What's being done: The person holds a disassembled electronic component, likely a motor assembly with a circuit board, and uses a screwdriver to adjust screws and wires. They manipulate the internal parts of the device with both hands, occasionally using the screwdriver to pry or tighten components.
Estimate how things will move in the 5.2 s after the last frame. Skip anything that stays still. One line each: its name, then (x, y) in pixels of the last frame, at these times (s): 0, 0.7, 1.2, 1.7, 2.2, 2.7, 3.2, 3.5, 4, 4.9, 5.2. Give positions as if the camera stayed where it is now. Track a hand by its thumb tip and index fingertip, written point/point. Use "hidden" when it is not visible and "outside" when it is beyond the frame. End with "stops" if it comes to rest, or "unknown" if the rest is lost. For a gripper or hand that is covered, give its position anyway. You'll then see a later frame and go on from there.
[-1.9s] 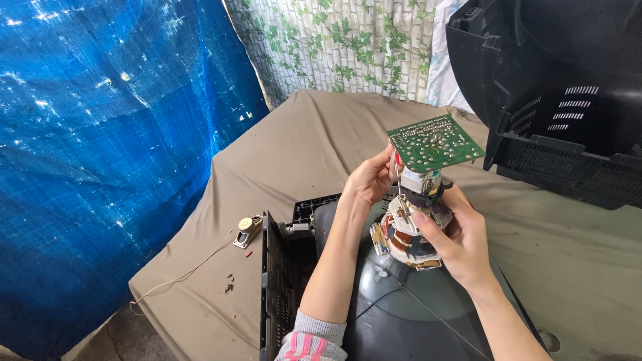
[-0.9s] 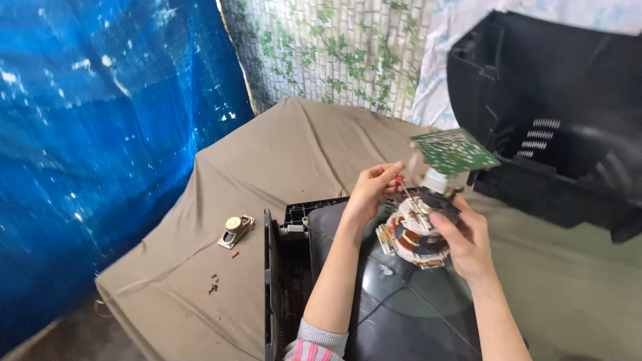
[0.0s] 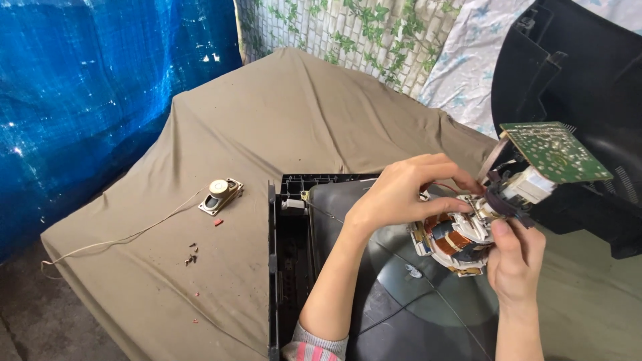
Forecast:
small screwdriver with red and clear handle: (423, 194) hidden hidden hidden hidden hidden hidden (399, 183) (416, 187) (449, 195) (458, 196)
left hand: (463, 210)/(469, 190) (483, 204)/(490, 202) (476, 206)/(493, 206) (466, 198)/(484, 198) (468, 199)/(482, 200) (474, 207)/(483, 205) (469, 201)/(479, 199) (469, 203)/(482, 199) (468, 200)/(469, 195) (476, 206)/(480, 169) (479, 212)/(481, 181)
right hand: (498, 227)/(489, 216) (511, 231)/(526, 228) (511, 229)/(507, 221) (505, 229)/(503, 225) (505, 232)/(501, 221) (496, 227)/(518, 235) (483, 231)/(485, 194) (481, 231)/(483, 201) (478, 226)/(475, 204) (486, 228)/(482, 198) (492, 220)/(485, 199)

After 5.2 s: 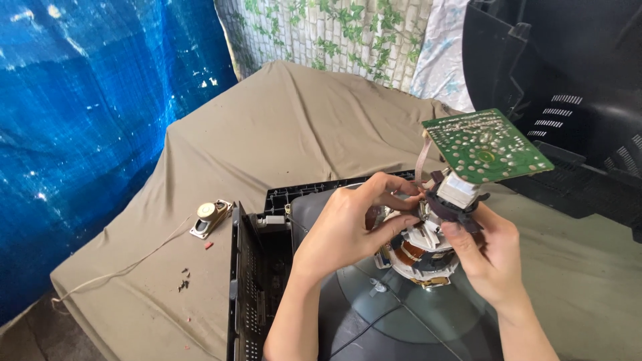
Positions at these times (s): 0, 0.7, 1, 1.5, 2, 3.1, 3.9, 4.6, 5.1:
small screwdriver with red and clear handle: (383, 211) (397, 221) (403, 226) (413, 234) (384, 220) (368, 196) (358, 194) (361, 196) (356, 191)
left hand: (408, 226)/(405, 191) (423, 213)/(430, 213) (421, 215)/(430, 220) (431, 204)/(443, 214) (426, 208)/(431, 210) (406, 213)/(401, 195) (388, 209)/(387, 204) (389, 210)/(384, 206) (397, 223)/(398, 205)
right hand: (444, 227)/(438, 204) (452, 226)/(443, 218) (460, 227)/(445, 209) (448, 226)/(447, 206) (444, 223)/(445, 205) (465, 247)/(470, 240) (436, 219)/(436, 224) (438, 220)/(432, 232) (438, 230)/(433, 222)

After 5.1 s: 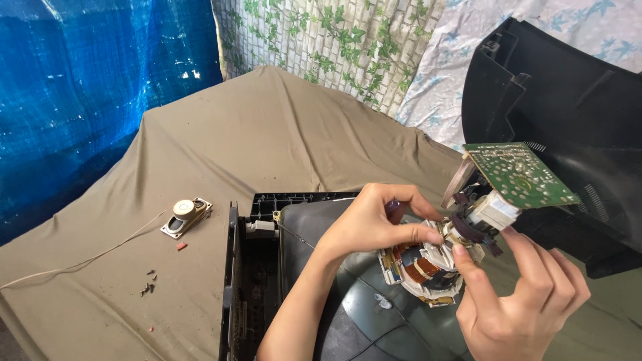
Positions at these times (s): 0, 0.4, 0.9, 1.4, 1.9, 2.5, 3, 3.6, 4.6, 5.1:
small screwdriver with red and clear handle: (393, 206) (399, 206) (418, 213) (418, 219) (410, 219) (405, 212) (412, 224) (404, 225) (396, 223) (392, 227)
left hand: (435, 241)/(433, 224) (444, 246)/(423, 198) (463, 252)/(442, 205) (466, 251)/(438, 215) (454, 249)/(443, 212) (450, 244)/(438, 206) (459, 254)/(450, 205) (444, 250)/(430, 195) (427, 248)/(417, 233) (419, 244)/(407, 237)
right hand: (467, 252)/(465, 244) (532, 285)/(520, 280) (470, 263)/(457, 222) (471, 260)/(463, 207) (460, 259)/(453, 231) (453, 258)/(453, 235) (476, 259)/(450, 230) (479, 260)/(496, 239) (474, 267)/(482, 238) (472, 259)/(481, 230)

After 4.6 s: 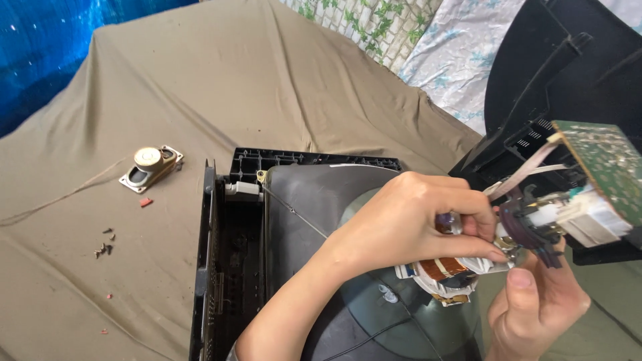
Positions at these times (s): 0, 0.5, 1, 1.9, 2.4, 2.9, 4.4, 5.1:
small screwdriver with red and clear handle: (448, 220) (441, 224) (406, 217) (402, 212) (395, 204) (392, 207) (478, 265) (497, 270)
left hand: (493, 260)/(480, 238) (481, 253)/(466, 241) (455, 231)/(456, 227) (470, 236)/(472, 237) (462, 228)/(454, 238) (457, 227)/(451, 237) (524, 269)/(497, 225) (532, 261)/(515, 237)
right hand: (517, 272)/(527, 237) (513, 261)/(524, 227) (523, 259)/(527, 234) (513, 263)/(521, 224) (523, 258)/(533, 238) (516, 260)/(528, 235) (532, 252)/(516, 217) (539, 249)/(524, 209)

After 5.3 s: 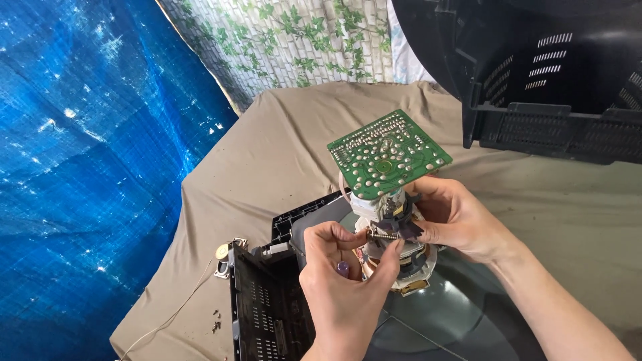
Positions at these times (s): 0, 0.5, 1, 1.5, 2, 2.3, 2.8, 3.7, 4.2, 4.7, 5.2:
small screwdriver with red and clear handle: (343, 267) (342, 264) (277, 216) (313, 201) (319, 200) (316, 201) (331, 200) (327, 203) (330, 211) (325, 204) (329, 205)
left hand: (395, 246)/(347, 240) (395, 246)/(349, 234) (290, 212)/(301, 197) (281, 187)/(288, 177) (288, 186)/(296, 181) (288, 185)/(297, 179) (311, 191)/(311, 174) (310, 192)/(315, 184) (321, 207)/(335, 192) (322, 195)/(324, 193) (329, 198)/(336, 189)
right hand: (411, 235)/(394, 205) (412, 240)/(391, 200) (413, 246)/(393, 199) (408, 244)/(399, 205) (407, 247)/(393, 204) (407, 246)/(391, 203) (408, 246)/(392, 201) (400, 241)/(395, 205) (397, 243)/(388, 205) stops

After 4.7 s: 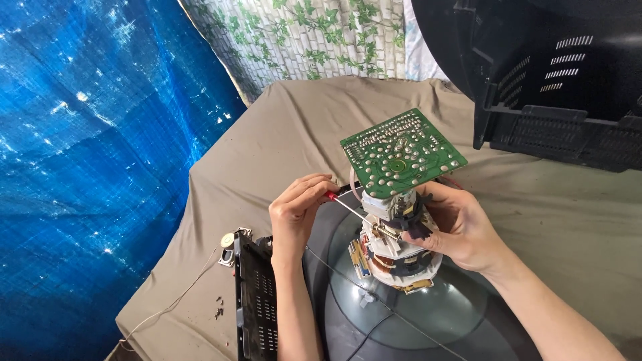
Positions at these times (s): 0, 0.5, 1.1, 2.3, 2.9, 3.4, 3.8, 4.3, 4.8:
small screwdriver with red and clear handle: (337, 200) (341, 200) (343, 203) (338, 200) (337, 200) (338, 201) (331, 201) (324, 205) (321, 222)
left hand: (334, 190)/(337, 189) (341, 194)/(348, 184) (343, 196)/(343, 197) (330, 185)/(339, 188) (332, 186)/(336, 189) (333, 190)/(339, 194) (324, 198)/(337, 199) (334, 210)/(323, 202) (356, 243)/(346, 206)
right hand: (406, 243)/(398, 202) (405, 241)/(397, 206) (406, 243)/(400, 208) (408, 244)/(400, 208) (402, 244)/(401, 210) (390, 246)/(393, 210) (396, 242)/(398, 210) (409, 248)/(404, 205) (409, 247)/(397, 204)

